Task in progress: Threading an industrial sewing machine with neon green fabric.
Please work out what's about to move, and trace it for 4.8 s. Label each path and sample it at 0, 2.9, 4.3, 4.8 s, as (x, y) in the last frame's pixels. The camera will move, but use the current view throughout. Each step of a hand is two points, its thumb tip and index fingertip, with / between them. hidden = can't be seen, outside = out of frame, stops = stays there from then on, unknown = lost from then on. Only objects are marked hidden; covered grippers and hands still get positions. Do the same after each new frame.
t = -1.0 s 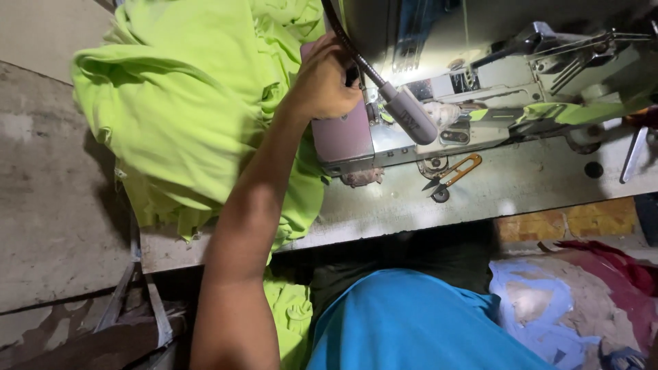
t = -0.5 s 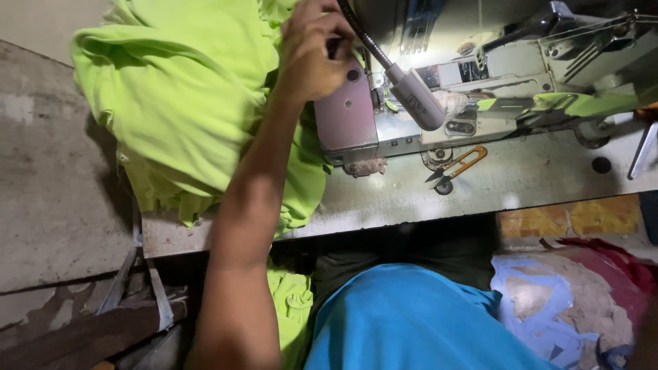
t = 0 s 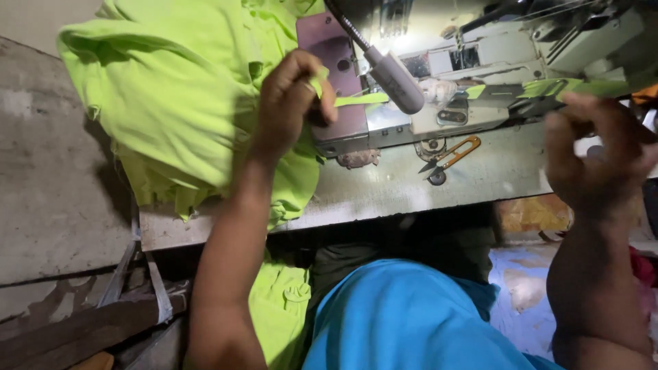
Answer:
neon green fabric strip: (540, 88) (593, 95) (577, 109) (559, 120)
left hand: (306, 65)/(323, 89) (605, 141)/(608, 142) (616, 113)/(629, 106) (628, 117)/(632, 114)
right hand: (571, 110)/(567, 102) outside outside outside

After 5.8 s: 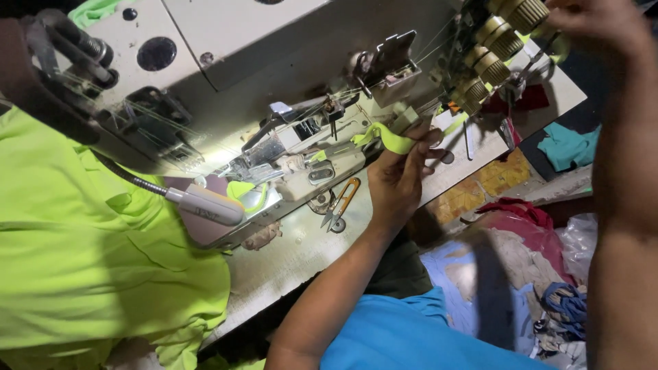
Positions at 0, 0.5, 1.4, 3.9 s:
neon green fabric strip: (401, 145) (400, 147) (387, 152) (401, 155)
left hand: (422, 149)/(427, 127) (417, 149)/(424, 128) (399, 156)/(410, 148) (417, 158)/(425, 156)
right hand: (551, 14)/(553, 9) (536, 52)/(527, 33) (547, 45)/(531, 27) outside

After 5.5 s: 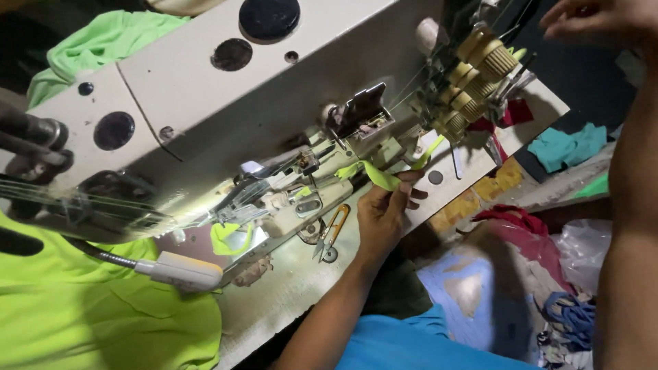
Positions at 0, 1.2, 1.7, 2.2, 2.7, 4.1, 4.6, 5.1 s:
neon green fabric strip: (389, 182) (384, 180) (387, 189) (394, 183) (391, 182) (395, 162) (399, 158) (400, 171)
left hand: (408, 184)/(418, 178) (401, 181)/(409, 171) (403, 188)/(408, 181) (408, 184)/(417, 177) (406, 189)/(419, 174) (418, 177)/(425, 169) (424, 163)/(428, 157) (429, 183)/(431, 180)

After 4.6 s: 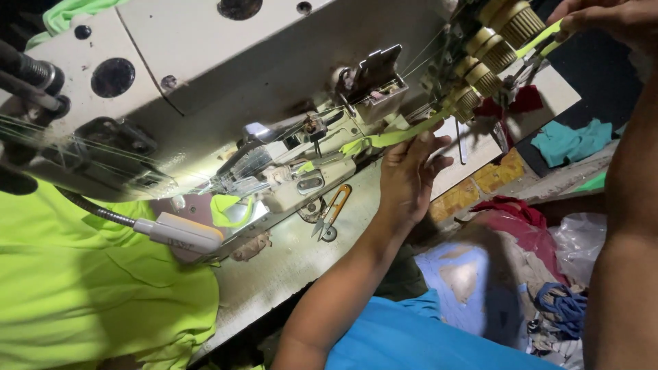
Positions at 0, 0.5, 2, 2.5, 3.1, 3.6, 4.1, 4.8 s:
neon green fabric strip: (403, 135) (404, 144) (423, 141) (423, 134) (424, 136) (421, 135) stops
left hand: (428, 137)/(433, 131) (432, 158)/(435, 155) (442, 150)/(446, 151) (451, 142)/(457, 143) (459, 142)/(462, 132) (452, 139)/(458, 133) (449, 137)/(453, 137) (448, 137)/(448, 132)
right hand: (559, 28)/(550, 30) (434, 151)/(442, 147) (499, 142)/(501, 121) (529, 60)/(529, 53) (535, 13)/(532, 34) (525, 58)/(527, 50) (552, 25)/(545, 41) (540, 60)/(528, 50)

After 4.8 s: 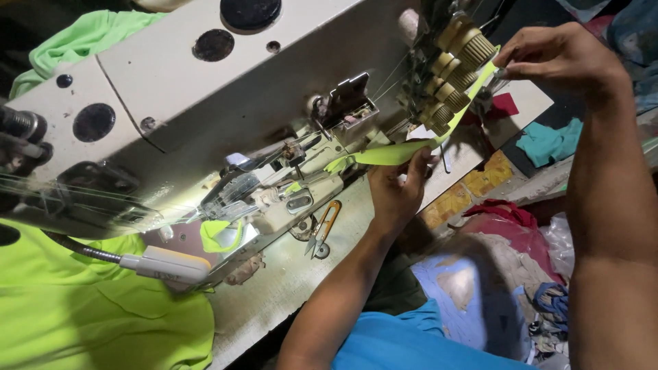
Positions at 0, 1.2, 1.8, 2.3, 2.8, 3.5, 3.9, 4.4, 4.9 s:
neon green fabric strip: (401, 153) (404, 148) (403, 144) (399, 141) (387, 148) (391, 147) (393, 146) (388, 149) (388, 149)
left hand: (428, 154)/(428, 149) (433, 151)/(438, 147) (444, 138)/(450, 136) (432, 135)/(436, 130) (420, 133)/(429, 134) (414, 135)/(425, 138) (417, 134)/(431, 139) (417, 135)/(422, 132) (409, 135)/(425, 131)
right hand: (509, 76)/(497, 67) (528, 53)/(520, 50) (520, 44)/(500, 41) (517, 45)/(505, 49) unknown

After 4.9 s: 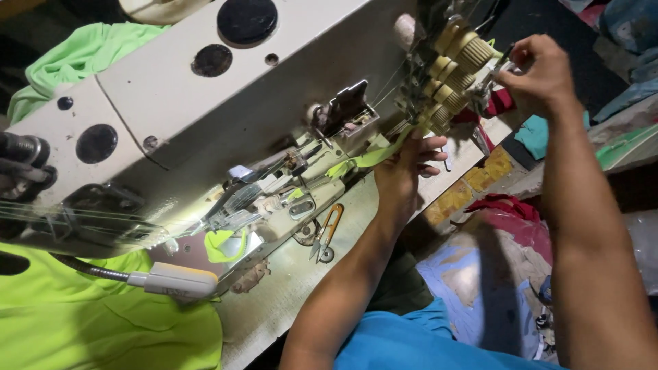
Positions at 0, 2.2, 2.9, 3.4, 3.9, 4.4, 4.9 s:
neon green fabric strip: (391, 150) (388, 150) (388, 152) (377, 155) (377, 154) (383, 153) (365, 162)
left hand: (412, 136)/(428, 131) (413, 130)/(440, 139) (415, 134)/(444, 142) (418, 130)/(444, 145) (420, 154)/(427, 150) (395, 161)/(402, 157) (389, 232)/(400, 226)

